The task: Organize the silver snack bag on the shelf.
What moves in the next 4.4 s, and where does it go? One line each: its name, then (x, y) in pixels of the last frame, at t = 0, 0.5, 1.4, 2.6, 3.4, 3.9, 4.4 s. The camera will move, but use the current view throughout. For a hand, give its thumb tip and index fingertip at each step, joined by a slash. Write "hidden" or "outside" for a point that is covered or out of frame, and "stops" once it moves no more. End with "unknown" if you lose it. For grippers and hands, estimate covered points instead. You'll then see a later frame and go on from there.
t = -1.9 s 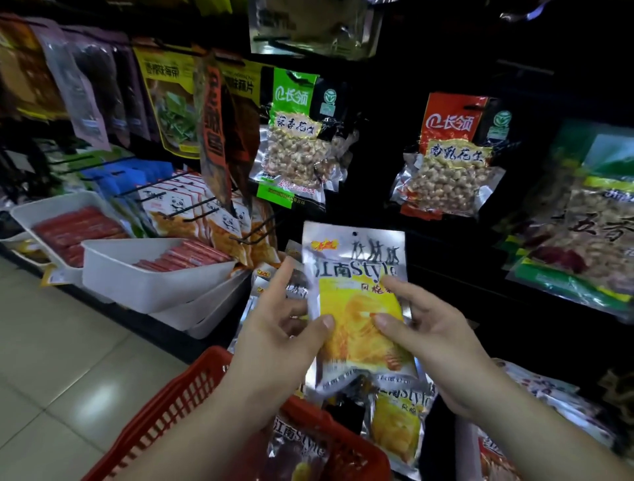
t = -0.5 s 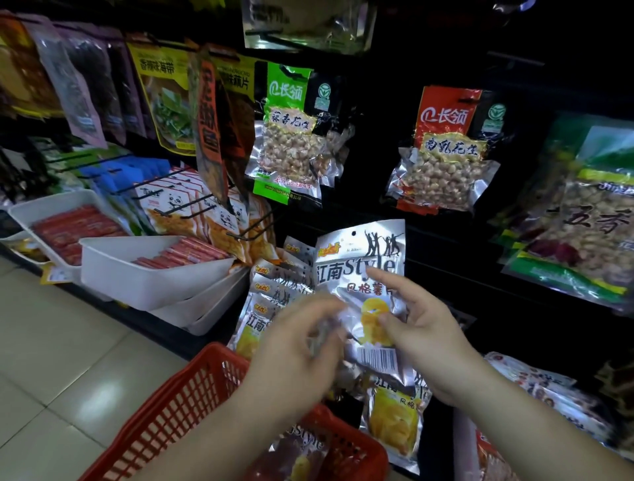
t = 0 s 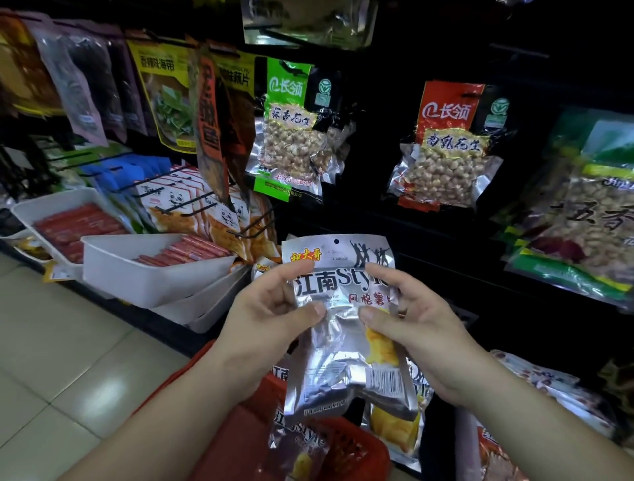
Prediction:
silver and yellow snack bag: (345, 325) (345, 288) (356, 343) (340, 305) (332, 317) (342, 310) (343, 309)
left hand: (323, 302)/(313, 261) (334, 329)/(325, 269) (337, 323)/(332, 298) (319, 332)/(324, 312) (318, 305)/(324, 307) (316, 338)/(316, 321) (303, 352)/(308, 351)
right hand: (366, 314)/(366, 267) (361, 352)/(368, 266) (374, 324)/(358, 274) (356, 291)/(353, 295) (317, 338)/(315, 339) (342, 333)/(337, 299) (341, 311)/(336, 289)

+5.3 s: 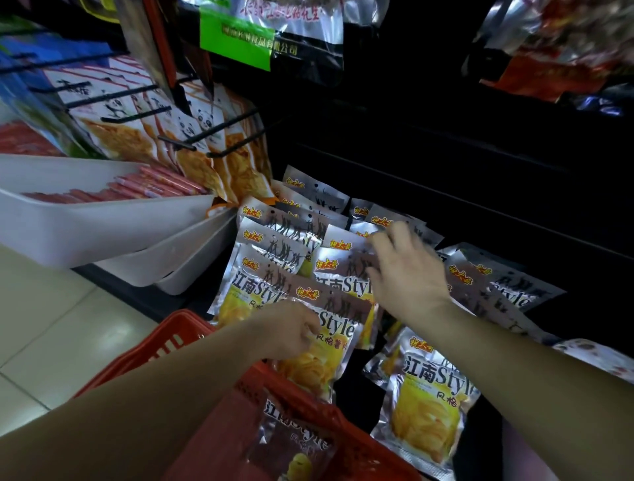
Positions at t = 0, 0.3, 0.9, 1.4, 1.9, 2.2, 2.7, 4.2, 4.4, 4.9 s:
silver and yellow snack bag: (349, 245) (366, 248) stops
silver and yellow snack bag: (319, 337) (322, 342) (325, 351) stops
silver and yellow snack bag: (429, 405) (429, 405) (423, 392) (416, 407) (437, 346) (448, 402) (417, 430) (421, 278) (369, 266) (429, 293)
left hand: (310, 340)/(320, 329) (315, 344)/(337, 312) (408, 363)/(411, 353) (410, 390)/(418, 360) (430, 359)/(433, 341) outside/(522, 457) unknown
right hand: (371, 271)/(373, 246) (343, 327)/(338, 289) (453, 352)/(470, 321) (466, 368)/(473, 365) (557, 350)/(542, 357) unknown

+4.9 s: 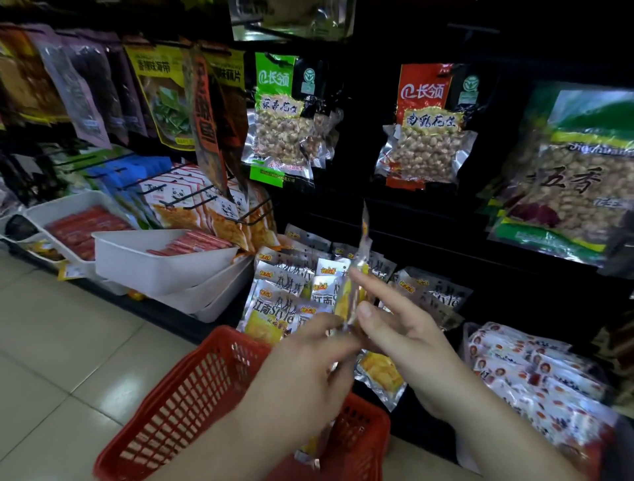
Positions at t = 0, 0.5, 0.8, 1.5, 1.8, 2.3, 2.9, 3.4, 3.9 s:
silver and yellow snack bag: (357, 278) (337, 308) (343, 316) (345, 290) (424, 317) (391, 319) (366, 368) (358, 388) (370, 391)
silver and yellow snack bag: (381, 369) (381, 369) (381, 369) (381, 369) (381, 369) (381, 369) (381, 369) (381, 369) (395, 338)
left hand: (351, 354)/(370, 348) (314, 295)/(304, 270) (323, 301)/(313, 258) (339, 331)/(353, 295) (419, 416)/(451, 419) (370, 311)/(365, 307) (342, 355)/(347, 343) (347, 348)/(355, 346) (370, 346)/(379, 343)
right hand: (359, 308)/(352, 268) (363, 322)/(355, 277) (359, 309)/(360, 277) (372, 325)/(377, 277) (404, 324)/(405, 286) (410, 320)/(442, 310) (374, 360)/(376, 354) (369, 393)/(372, 396) (417, 343)/(419, 335)

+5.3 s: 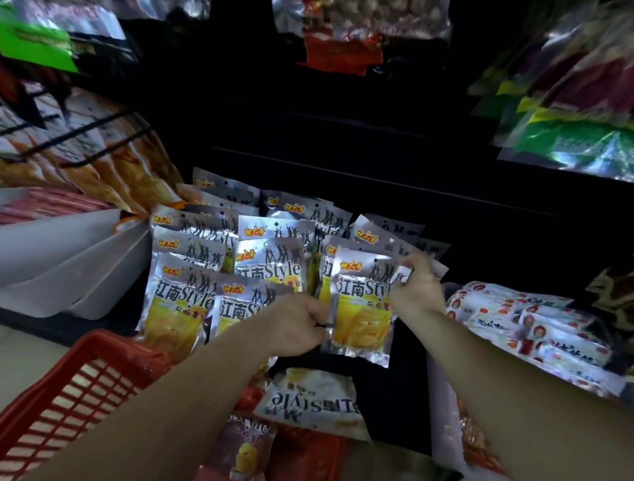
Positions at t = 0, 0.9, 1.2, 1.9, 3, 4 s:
silver and yellow snack bag: (363, 305) (364, 309) (328, 313) hidden (249, 414) (345, 363)
left hand: (327, 331)/(328, 319) (309, 331)/(316, 333) (317, 329)/(307, 317) (240, 320)/(208, 242) (268, 388)/(228, 248) (327, 381)/(340, 380)
right hand: (402, 286)/(399, 262) (398, 266)/(399, 277) (377, 248)/(377, 253) (335, 309)/(351, 228) (329, 358)/(351, 231) (350, 273)/(361, 202)

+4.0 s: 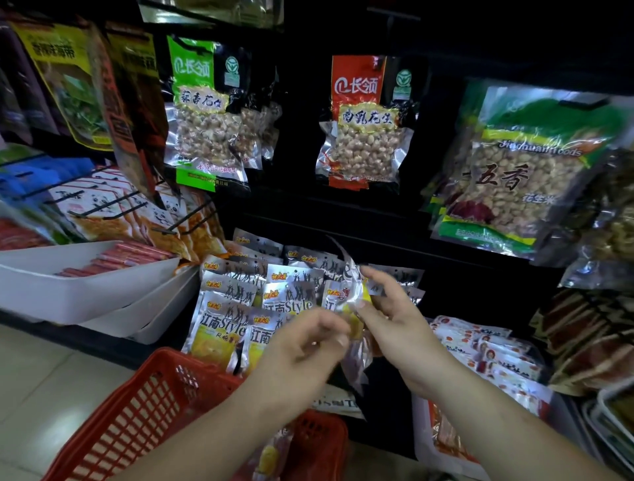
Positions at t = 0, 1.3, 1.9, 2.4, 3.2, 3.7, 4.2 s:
silver and yellow snack bag: (355, 312) (356, 320) (342, 334) (337, 331) (329, 386) stops
silver and yellow snack bag: (337, 295) (337, 295) (337, 295) (337, 295) (341, 319) (343, 322) (346, 315)
left hand: (345, 336)/(351, 335) (328, 321)/(326, 293) (313, 311)/(316, 316) (313, 303)/(306, 321) (301, 332)/(311, 331) (301, 326)/(314, 326) (306, 322)/(314, 321)
right hand: (353, 294)/(358, 261) (371, 283)/(371, 280) (368, 291)/(377, 276) (355, 309)/(356, 308) (351, 335)/(348, 333) (357, 306)/(360, 284) (369, 297)/(355, 295)

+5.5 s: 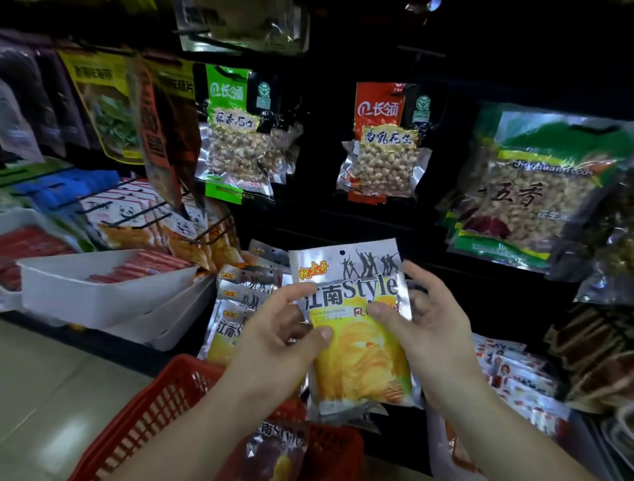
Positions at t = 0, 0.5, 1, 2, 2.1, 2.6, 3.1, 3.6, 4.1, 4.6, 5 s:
silver and yellow snack bag: (357, 327) (335, 310) (345, 301) (358, 318) (345, 320) (356, 319) (350, 287) (330, 302) (368, 341) (362, 342) (341, 353)
left hand: (328, 327)/(322, 291) (309, 307)/(286, 267) (332, 337)/(302, 270) (336, 335)/(341, 322) (320, 317)/(310, 300) (335, 362)/(320, 284) (321, 345)/(319, 286) (325, 333)/(322, 309) (327, 334)/(328, 321) (335, 341)/(342, 323) (335, 352)/(339, 334)
right hand: (370, 310)/(402, 261) (349, 327)/(375, 274) (355, 337)/(369, 274) (369, 318)/(364, 277) (364, 323)/(358, 280) (365, 307)/(381, 264) (373, 353)/(377, 269) (336, 373)/(333, 308) (364, 331)/(386, 311) (361, 337)/(365, 313) (344, 359)/(346, 353)

